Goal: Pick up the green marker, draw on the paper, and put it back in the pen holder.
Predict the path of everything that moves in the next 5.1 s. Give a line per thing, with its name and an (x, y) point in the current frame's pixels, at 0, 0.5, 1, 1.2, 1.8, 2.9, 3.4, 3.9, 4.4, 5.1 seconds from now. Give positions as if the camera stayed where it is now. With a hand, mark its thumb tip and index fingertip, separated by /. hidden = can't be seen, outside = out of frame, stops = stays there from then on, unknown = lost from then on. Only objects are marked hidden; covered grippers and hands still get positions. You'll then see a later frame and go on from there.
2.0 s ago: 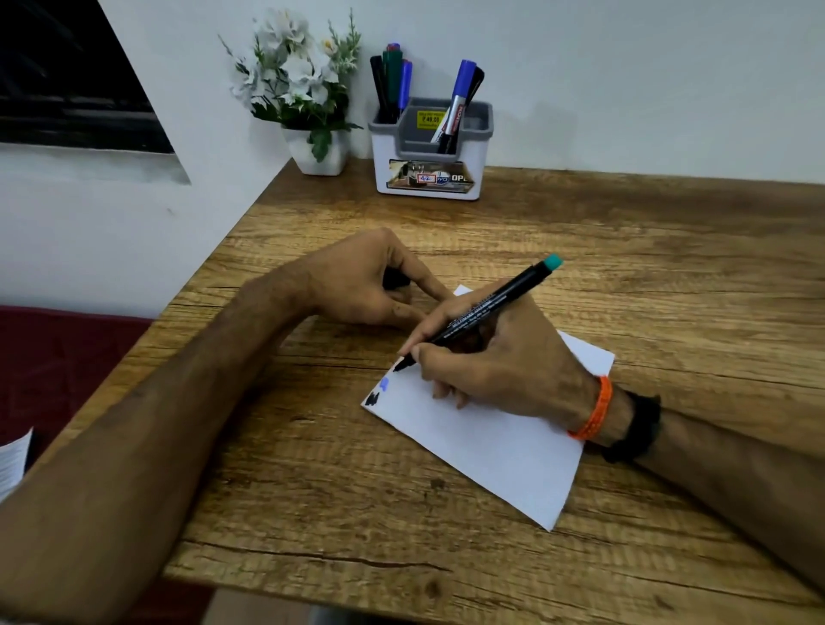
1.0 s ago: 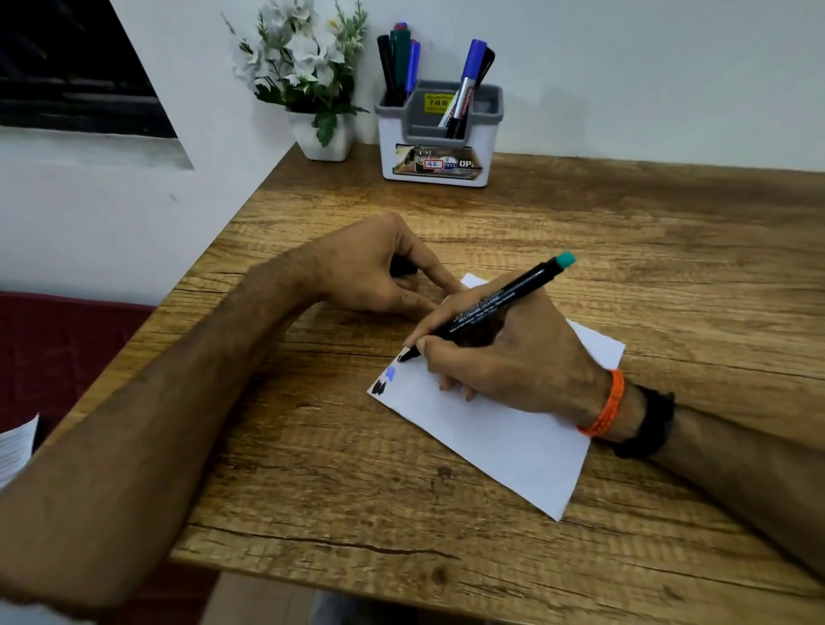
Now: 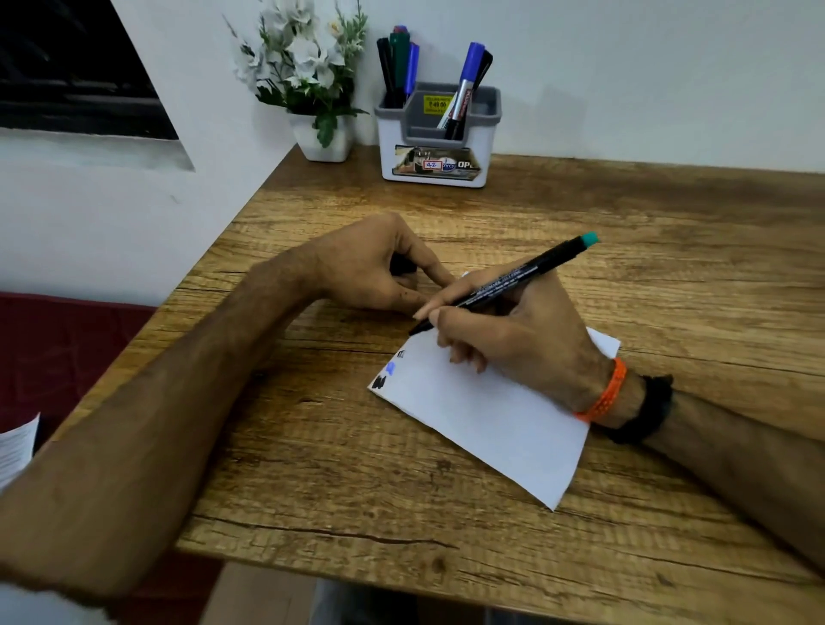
black marker with teal end: (507, 282) (559, 229) (554, 215) (508, 225) (475, 224) (461, 202) (478, 153) (529, 8) (482, 74) (481, 75)
left hand: (439, 311)/(463, 288) (430, 239)/(440, 228) (434, 232)/(440, 215) (439, 231)/(445, 218) (433, 215)/(437, 209) (459, 167)/(422, 105) (443, 178)/(416, 156) (435, 223)/(407, 196) (436, 223)/(407, 197) (394, 209)/(359, 187)
right hand: (433, 310)/(422, 313) (505, 227)/(462, 232) (502, 212)/(495, 215) (510, 205)/(472, 211) (493, 223)/(479, 220) (461, 234)/(481, 78) (467, 188)/(498, 21) (509, 50)/outside (500, 93)/(491, 32) (411, 90)/(409, 67)

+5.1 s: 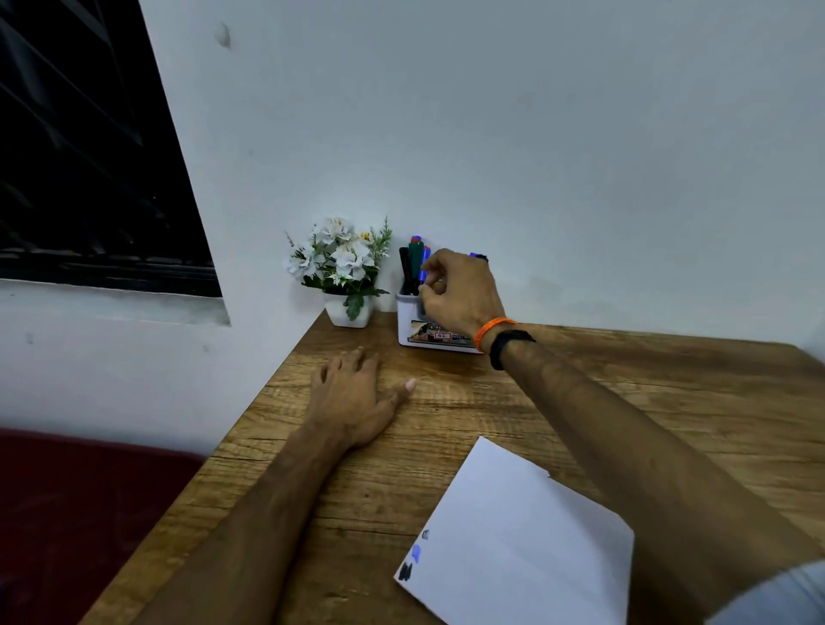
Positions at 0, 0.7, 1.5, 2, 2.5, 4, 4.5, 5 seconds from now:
black marker with teal end: (406, 271) (409, 273) (456, 360) (473, 398) (510, 375) (529, 395) (532, 449) (520, 471)
left hand: (411, 379)/(379, 354) (409, 379)/(376, 355) (420, 325)/(420, 330) (438, 368)/(429, 357) (475, 401)/(473, 415) (473, 443)/(462, 419) (456, 463)/(477, 460) (456, 469)/(474, 454)
right hand: (426, 286)/(424, 269) (400, 286)/(413, 263) (433, 337)/(441, 333) (466, 413)/(471, 397) (478, 388)/(476, 386) (484, 388)/(504, 396) (461, 467)/(453, 467) (455, 494)/(443, 500)

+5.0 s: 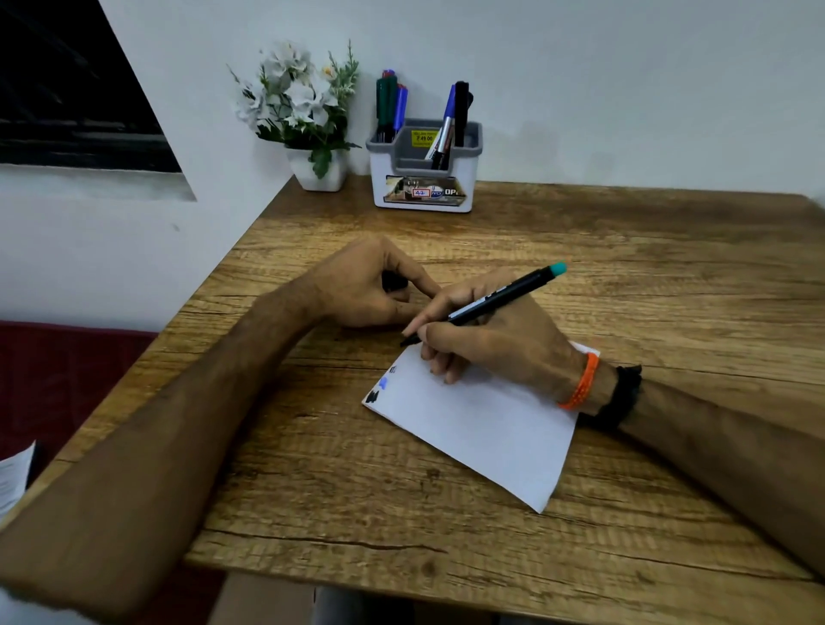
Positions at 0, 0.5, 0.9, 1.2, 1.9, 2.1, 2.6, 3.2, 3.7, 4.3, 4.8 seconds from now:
black marker with teal end: (487, 304) (484, 312) (483, 315) (485, 314) (489, 315) (490, 310) (490, 311) (489, 315) (492, 303) (530, 255) (536, 239)
left hand: (428, 315)/(447, 301) (440, 316)/(455, 299) (431, 313)/(447, 299) (440, 320)/(451, 300) (438, 317)/(452, 301) (437, 316)/(448, 301) (436, 314)/(448, 302) (437, 316)/(451, 303) (431, 315)/(448, 303) (420, 274)/(424, 251) (430, 257)/(430, 241)
right hand: (423, 330)/(411, 336) (423, 339)/(413, 346) (421, 340)/(410, 347) (421, 341)/(410, 347) (426, 342)/(412, 346) (428, 339)/(416, 341) (428, 336)/(415, 341) (423, 341)/(410, 345) (428, 324)/(417, 332) (457, 259)/(467, 259) (495, 227)/(477, 235)

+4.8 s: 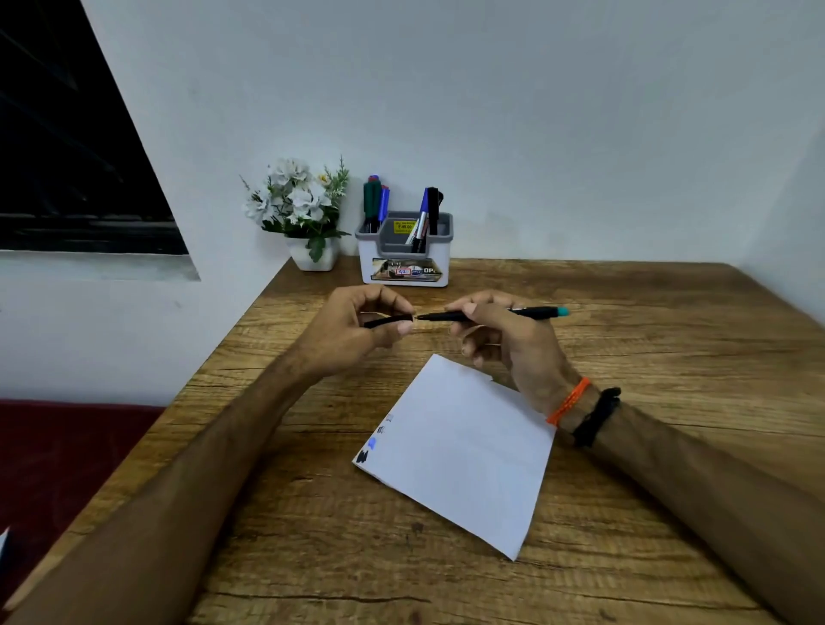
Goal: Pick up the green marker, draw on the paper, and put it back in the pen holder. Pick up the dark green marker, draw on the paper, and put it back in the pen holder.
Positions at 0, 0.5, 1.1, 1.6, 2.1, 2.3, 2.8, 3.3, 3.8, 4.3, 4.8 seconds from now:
black marker with teal end: (495, 314) (451, 320) (444, 325) (434, 313) (424, 309) (426, 312) (455, 235) (457, 173) (440, 210) stops
left hand: (410, 330)/(410, 316) (417, 327)/(419, 315) (413, 324)/(416, 319) (407, 311)/(403, 285) (422, 291)/(395, 249) (427, 293)/(400, 250) (421, 312)/(392, 292) (417, 313)/(393, 297) (417, 313)/(393, 297) (371, 302)/(343, 289) (369, 303)/(343, 291)
right hand: (462, 305)/(448, 312) (447, 312)/(446, 318) (452, 322)/(442, 323) (447, 316)/(441, 309) (420, 335)/(425, 219) (419, 338)/(420, 221) (445, 254)/(464, 155) (445, 191)/(476, 105) (445, 209)/(443, 163) (385, 219)/(382, 193) (366, 214)/(371, 180)

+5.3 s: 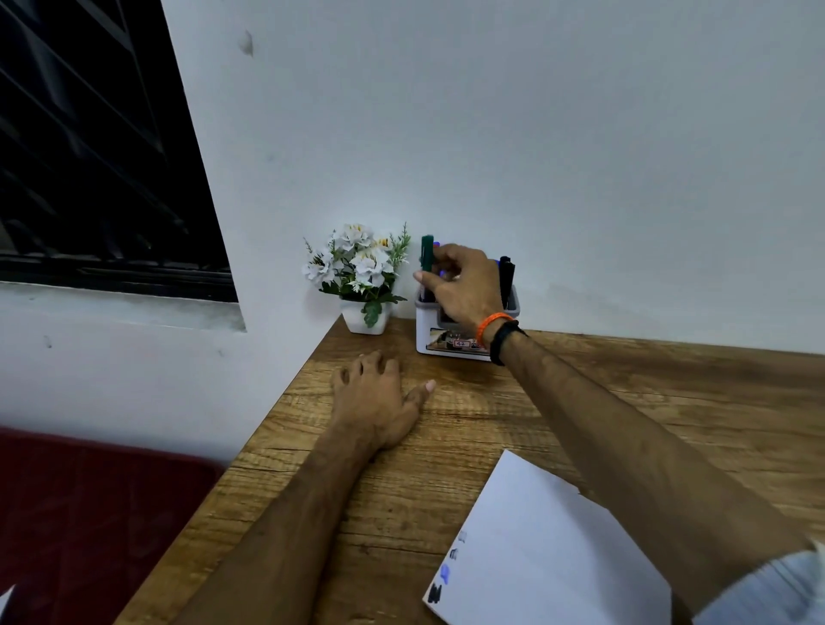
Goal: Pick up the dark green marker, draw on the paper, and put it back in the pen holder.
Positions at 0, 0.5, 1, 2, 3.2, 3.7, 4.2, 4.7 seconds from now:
dark green marker: (427, 269) (471, 335) (512, 403) (553, 401) (576, 483) (565, 493) (565, 503) (562, 509)
left hand: (429, 378)/(396, 361) (434, 328)/(430, 317) (480, 369)/(473, 354) (516, 411)/(520, 427) (480, 576)/(476, 471) (474, 574)/(454, 465) (469, 567)/(453, 467) (467, 571)/(452, 466)
right hand: (416, 270)/(431, 253) (456, 309)/(456, 292) (503, 421)/(507, 395) (507, 385)/(527, 414) (517, 480)/(503, 496) (496, 503)/(495, 508) (495, 519)/(497, 525) (492, 522)/(493, 531)

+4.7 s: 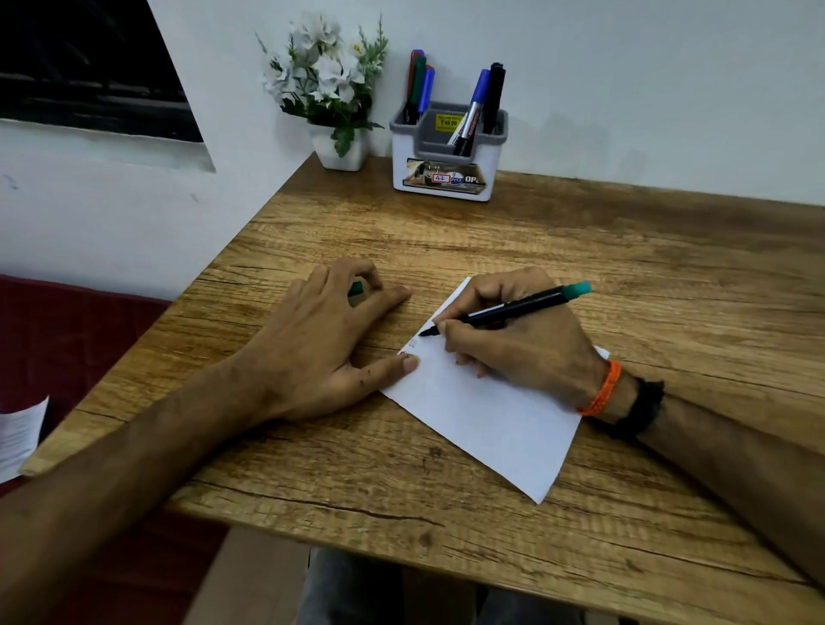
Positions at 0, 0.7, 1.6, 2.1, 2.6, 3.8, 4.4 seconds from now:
dark green marker: (508, 311) (511, 304) (514, 307) (512, 306) (508, 309) (479, 284) (441, 291)
left hand: (411, 355)/(412, 281) (412, 353)/(409, 283) (412, 354)/(410, 283) (414, 356)/(410, 284) (414, 355)/(410, 285) (406, 295)/(411, 278) (398, 287)/(403, 281)
right hand: (441, 322)/(441, 330) (447, 318)/(447, 326) (447, 321)/(447, 328) (446, 320)/(446, 328) (443, 321)/(440, 327) (447, 281)/(445, 281) (450, 280)/(447, 292)

